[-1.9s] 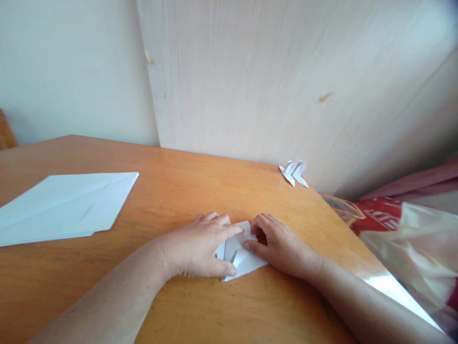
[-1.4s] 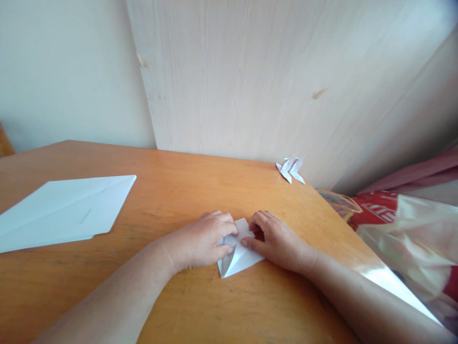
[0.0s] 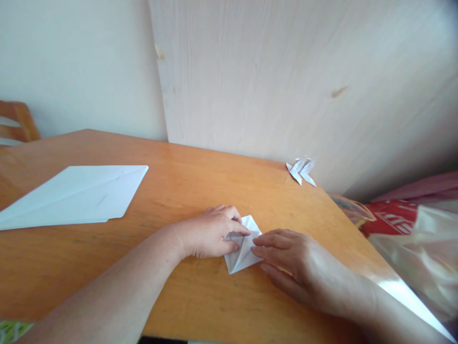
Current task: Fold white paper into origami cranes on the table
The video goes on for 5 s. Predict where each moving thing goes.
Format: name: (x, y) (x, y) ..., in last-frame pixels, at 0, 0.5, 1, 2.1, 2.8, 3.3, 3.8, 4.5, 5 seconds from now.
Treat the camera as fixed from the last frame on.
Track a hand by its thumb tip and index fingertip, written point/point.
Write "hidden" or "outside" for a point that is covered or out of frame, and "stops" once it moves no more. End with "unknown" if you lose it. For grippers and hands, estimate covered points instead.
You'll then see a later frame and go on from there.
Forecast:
right hand: (266, 267)/(252, 267) (265, 296)/(245, 265) (264, 309)/(243, 259) (259, 329)/(241, 254) outside/(237, 268) (255, 297)/(253, 271) (268, 257)/(262, 248) (270, 252)/(274, 256) (268, 252)/(266, 252)

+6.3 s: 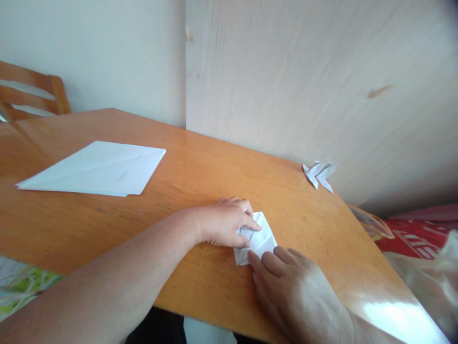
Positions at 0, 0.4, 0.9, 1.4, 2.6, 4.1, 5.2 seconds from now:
small folded white origami paper: (256, 240) (256, 239) (256, 240) (256, 239) (252, 240) (254, 246) (246, 234)
left hand: (248, 246)/(261, 233) (247, 246)/(262, 233) (248, 246)/(262, 233) (248, 247)/(262, 233) (249, 237)/(256, 225) (253, 236)/(262, 235) (240, 227)/(240, 224)
right hand: (260, 279)/(253, 275) (257, 286)/(251, 283) (256, 287)/(252, 284) (250, 301)/(247, 304) (269, 235)/(259, 234) (262, 240)/(259, 235) (286, 227)/(278, 228)

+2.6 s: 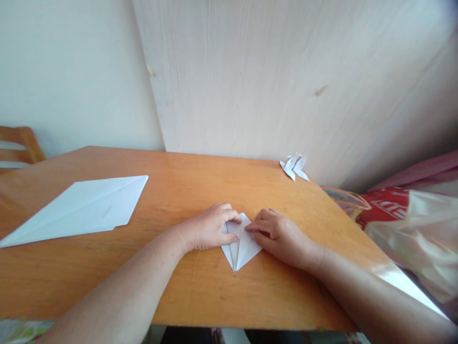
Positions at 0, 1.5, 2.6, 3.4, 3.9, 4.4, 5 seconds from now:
small folded white origami paper: (240, 242) (242, 247) (234, 238) (242, 237) (246, 236) stops
left hand: (236, 240)/(243, 227) (240, 238)/(248, 235) (227, 233)/(227, 230) (239, 247)/(242, 244) (243, 249)/(247, 250) (248, 247)/(246, 252) (247, 246)/(246, 251)
right hand: (255, 233)/(246, 235) (250, 240)/(246, 236) (267, 222)/(262, 225) (264, 246)/(260, 251) (265, 248)/(256, 250) stops

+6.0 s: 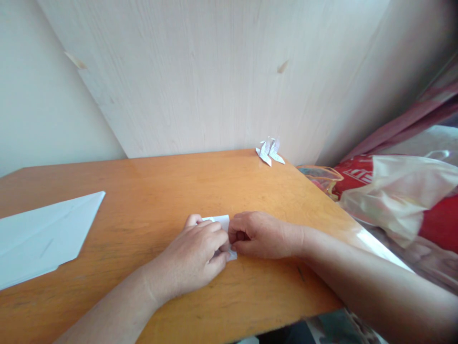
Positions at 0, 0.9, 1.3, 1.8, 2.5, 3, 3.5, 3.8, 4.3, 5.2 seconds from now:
small folded white origami paper: (225, 234) (224, 237) (221, 240) (219, 240) (210, 241) (210, 242) (207, 243) (207, 244) (209, 243) (212, 244)
left hand: (230, 252)/(225, 257) (228, 253)/(224, 258) (218, 252)/(224, 248) (219, 250)/(225, 231) (204, 242)/(204, 212) (204, 244)/(214, 232) (203, 242)/(213, 234) (213, 229)/(213, 215) (213, 222)/(206, 205) (213, 223)/(205, 204)
right hand: (242, 247)/(235, 251) (244, 248)/(235, 253) (240, 248)/(234, 251) (233, 257)/(237, 248) (234, 259)/(238, 249) (233, 258)/(238, 248) (223, 302)/(209, 252) (227, 319)/(211, 250) (229, 330)/(216, 249) (238, 311)/(241, 274)

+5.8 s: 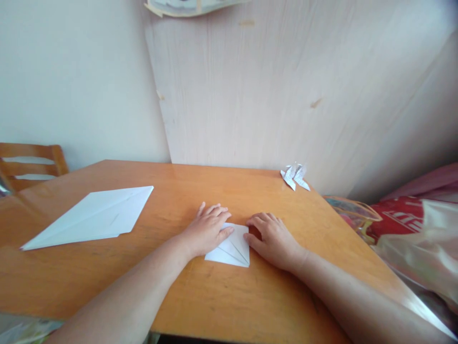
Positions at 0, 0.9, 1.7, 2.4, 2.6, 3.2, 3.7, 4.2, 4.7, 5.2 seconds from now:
small folded white origami paper: (230, 245) (235, 248) (240, 213) (239, 235) (239, 235) (238, 231) (237, 231) (237, 237) (236, 231) (236, 232)
left hand: (233, 228)/(233, 218) (234, 232)/(229, 225) (230, 214)/(228, 213) (219, 243)/(226, 243) (218, 244)/(225, 245) (218, 242)/(227, 242) (218, 239)/(226, 243) (217, 242)/(223, 243) stops
right hand: (249, 235)/(249, 233) (252, 231)/(252, 231) (256, 225)/(255, 227) (259, 247)/(257, 248) (257, 253)/(257, 252) (249, 246)/(248, 253) (248, 243)/(249, 250) (249, 256)/(248, 251) (245, 246)/(244, 253) (244, 240)/(247, 249)

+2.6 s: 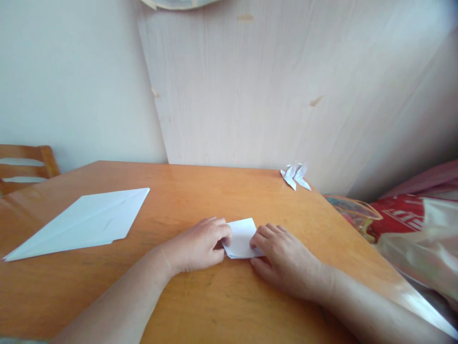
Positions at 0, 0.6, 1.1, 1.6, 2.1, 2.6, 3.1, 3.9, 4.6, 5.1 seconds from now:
left hand: (218, 250)/(225, 250) (218, 247)/(227, 247) (219, 244)/(227, 247) (217, 247)/(224, 248) (216, 242)/(224, 246) (217, 244)/(222, 248) (235, 237)/(221, 246) (235, 237)/(221, 245) (233, 238)/(220, 246) (231, 238)/(220, 247)
right hand: (259, 258)/(259, 257) (251, 251)/(250, 258) (250, 247)/(251, 255) (251, 261)/(250, 256) (247, 251)/(246, 258) (246, 244)/(249, 253) (248, 239)/(250, 243) (271, 251)/(270, 258) (268, 257)/(269, 259) (270, 252)/(271, 259)

